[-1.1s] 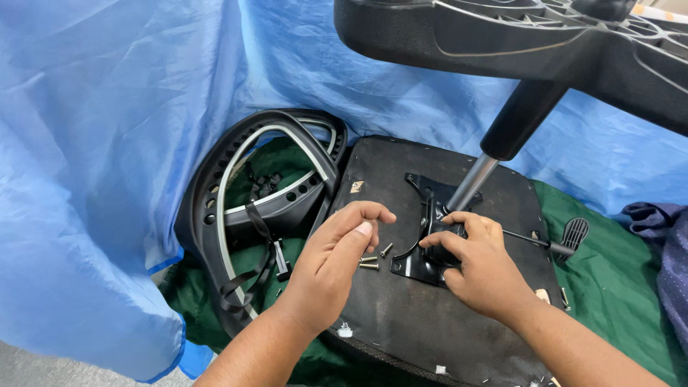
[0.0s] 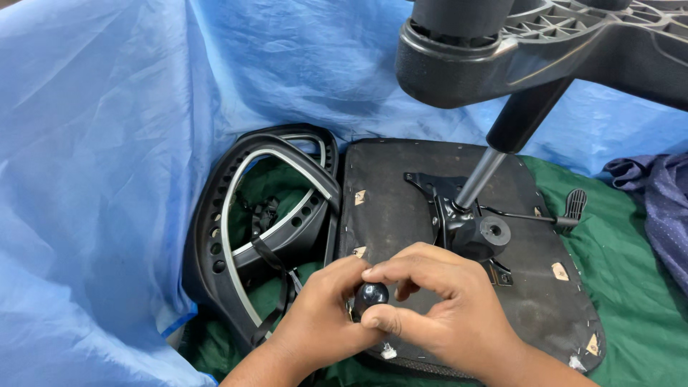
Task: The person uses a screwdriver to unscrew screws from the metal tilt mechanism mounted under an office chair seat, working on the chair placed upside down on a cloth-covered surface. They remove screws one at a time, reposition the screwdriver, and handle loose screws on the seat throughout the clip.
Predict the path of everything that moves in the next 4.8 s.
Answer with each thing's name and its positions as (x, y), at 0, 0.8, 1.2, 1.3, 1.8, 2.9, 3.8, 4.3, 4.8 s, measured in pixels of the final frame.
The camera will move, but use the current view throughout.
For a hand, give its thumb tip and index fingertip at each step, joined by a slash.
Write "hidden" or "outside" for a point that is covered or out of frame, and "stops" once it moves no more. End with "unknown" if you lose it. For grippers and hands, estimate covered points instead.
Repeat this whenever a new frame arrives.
black-handled screwdriver: (372, 297) (387, 315) (377, 304) (378, 301) (371, 298) (370, 302) (367, 294) stops
left hand: (387, 325)/(371, 296) (358, 335)/(342, 323) (348, 338)/(352, 312) (346, 337)/(357, 308) (354, 331)/(344, 323) (350, 334)/(346, 328) stops
right hand: (371, 319)/(370, 277) (365, 324)/(360, 299) (380, 292)/(380, 264) (381, 288)/(386, 258) (358, 313)/(356, 288) (366, 319)/(361, 290) (377, 311)/(365, 286) (363, 315)/(361, 294) (374, 315)/(363, 283)

